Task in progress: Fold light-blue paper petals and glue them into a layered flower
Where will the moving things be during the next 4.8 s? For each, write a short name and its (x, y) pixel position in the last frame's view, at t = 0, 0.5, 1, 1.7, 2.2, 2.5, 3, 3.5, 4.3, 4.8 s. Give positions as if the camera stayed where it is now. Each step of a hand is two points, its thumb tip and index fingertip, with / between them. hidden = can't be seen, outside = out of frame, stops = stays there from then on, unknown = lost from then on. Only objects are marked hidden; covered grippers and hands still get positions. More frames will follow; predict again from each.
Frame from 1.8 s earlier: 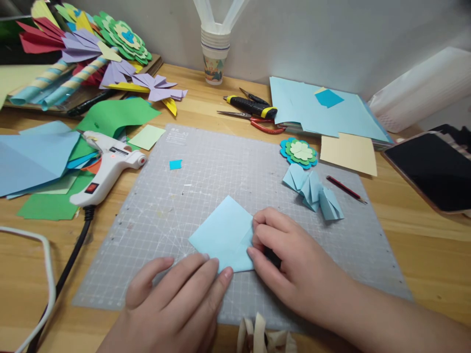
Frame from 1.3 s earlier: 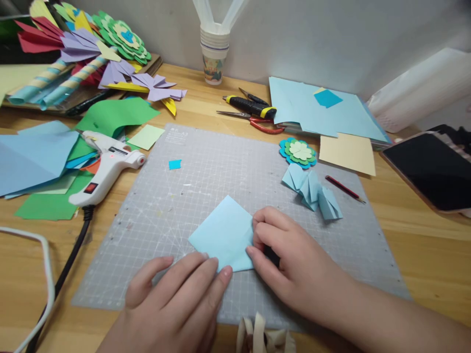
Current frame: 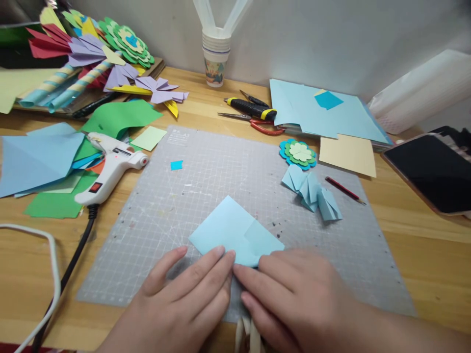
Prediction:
light-blue folded paper sheet: (233, 235) (235, 238) (235, 238) (239, 245) (250, 263) (223, 240) (220, 246) (223, 239) stops
left hand: (214, 302)/(233, 287) (219, 304)/(238, 283) (220, 301)/(226, 279) (222, 272)/(233, 250) (222, 288)/(237, 289) (222, 309)/(237, 294) (204, 295)/(233, 293) (219, 255)/(204, 265) (213, 243)/(199, 251) (213, 243)/(200, 249)
right hand: (249, 287)/(237, 277) (279, 288)/(266, 272) (291, 296)/(267, 265) (265, 259)/(254, 251) (278, 271)/(268, 274) (270, 260)/(246, 257) (266, 283)/(240, 285) (269, 283)/(241, 280) (260, 284)/(234, 276) (260, 285)/(236, 279)

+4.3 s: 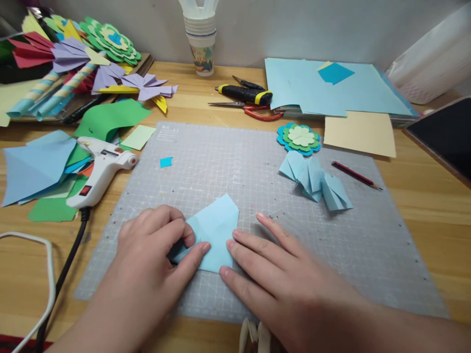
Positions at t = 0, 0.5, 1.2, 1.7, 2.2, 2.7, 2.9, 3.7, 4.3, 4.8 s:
left hand: (202, 241)/(189, 249) (203, 241)/(189, 248) (190, 276)/(233, 290) (214, 256)/(203, 262) (214, 256)/(201, 261) (207, 250)/(193, 262) (208, 250)/(192, 262) (208, 249)/(196, 259) (191, 256)/(186, 233) (177, 285)/(214, 269)
right hand: (249, 285)/(225, 275) (248, 286)/(226, 279) (261, 286)/(236, 285) (262, 288)/(236, 283) (252, 284)/(229, 274) (249, 289)/(228, 276) (249, 289)/(229, 276) (245, 291)/(224, 277) (243, 295)/(222, 276) (253, 302)/(240, 291)

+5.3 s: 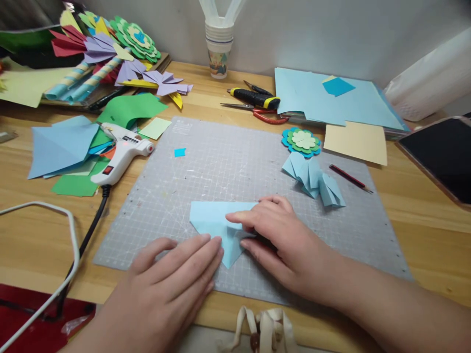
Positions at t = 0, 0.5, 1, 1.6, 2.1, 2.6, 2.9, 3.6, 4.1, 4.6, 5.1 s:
left hand: (207, 277)/(225, 259) (197, 287)/(225, 270) (188, 287)/(226, 277) (200, 286)/(227, 277) (199, 286)/(227, 274) (199, 288)/(226, 274) (205, 284)/(232, 268) (210, 291)/(234, 270) (213, 292)/(235, 268) (208, 286)/(235, 268) (210, 287)/(235, 269)
right hand: (248, 238)/(229, 224) (243, 250)/(246, 254) (240, 241)/(245, 243) (274, 250)/(256, 266) (246, 248)/(246, 251) (239, 237)/(246, 238) (239, 235)/(245, 238) (240, 232)/(245, 236) (240, 231)/(246, 236) (243, 224)/(247, 232) (243, 225)/(247, 232)

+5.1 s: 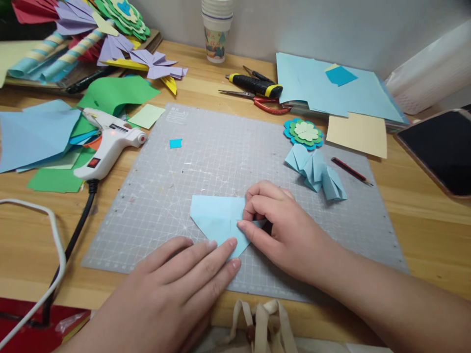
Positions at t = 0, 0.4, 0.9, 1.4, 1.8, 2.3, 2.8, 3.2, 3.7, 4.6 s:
left hand: (213, 287)/(239, 267) (213, 288)/(240, 266) (211, 288)/(242, 267) (228, 292)/(243, 274) (218, 264)/(225, 257) (225, 236)/(217, 239) (223, 230)/(220, 223) (222, 221)/(218, 226) stops
right hand: (246, 221)/(250, 228) (253, 238)/(246, 232) (271, 248)/(262, 243) (277, 230)/(292, 254) (259, 276)/(254, 278) (255, 280)/(245, 274) (242, 295)/(224, 264) (241, 298)/(223, 261) (242, 295)/(223, 260) (242, 293)/(222, 259)

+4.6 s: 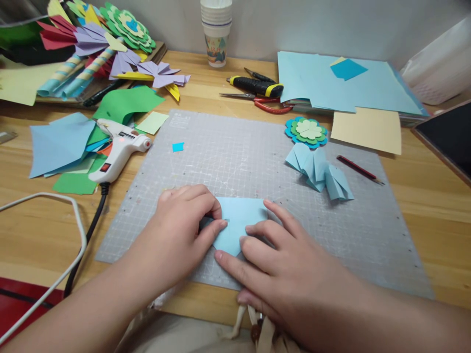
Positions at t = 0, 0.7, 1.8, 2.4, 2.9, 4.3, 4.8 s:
light-blue folded paper sheet: (231, 222) (232, 222) (230, 226) (230, 228) (224, 255) (235, 215) (233, 229)
left hand: (222, 219)/(217, 225) (221, 222)/(220, 218) (236, 274)/(232, 237) (228, 271)/(232, 239) (224, 332)/(227, 283) (195, 225)/(189, 216) (221, 252)/(233, 247)
right hand: (238, 291)/(220, 257) (243, 287)/(229, 268) (248, 250)/(238, 228) (248, 253)/(233, 225) (248, 259)/(230, 238) (272, 217)/(263, 223) (253, 245)/(246, 248)

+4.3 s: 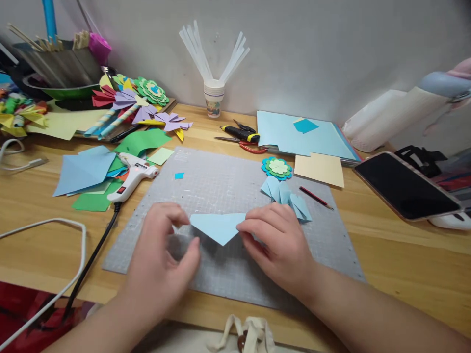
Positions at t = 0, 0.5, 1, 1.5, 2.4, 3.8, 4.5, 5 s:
light-blue folded paper sheet: (220, 227) (219, 241) (217, 238) (217, 236) (219, 237) stops
left hand: (192, 233)/(189, 226) (209, 258)/(219, 255) (203, 254)/(209, 253) (210, 240)/(201, 250) (209, 243)/(222, 235) (204, 235)/(221, 237) (201, 235)/(222, 237) (205, 240)/(222, 238)
right hand: (246, 229)/(240, 233) (234, 253)/(229, 258) (233, 249)/(231, 256) (231, 236)/(237, 246) (233, 234)/(238, 243) (220, 275)/(212, 252) (228, 286)/(215, 251) (258, 287)/(245, 254)

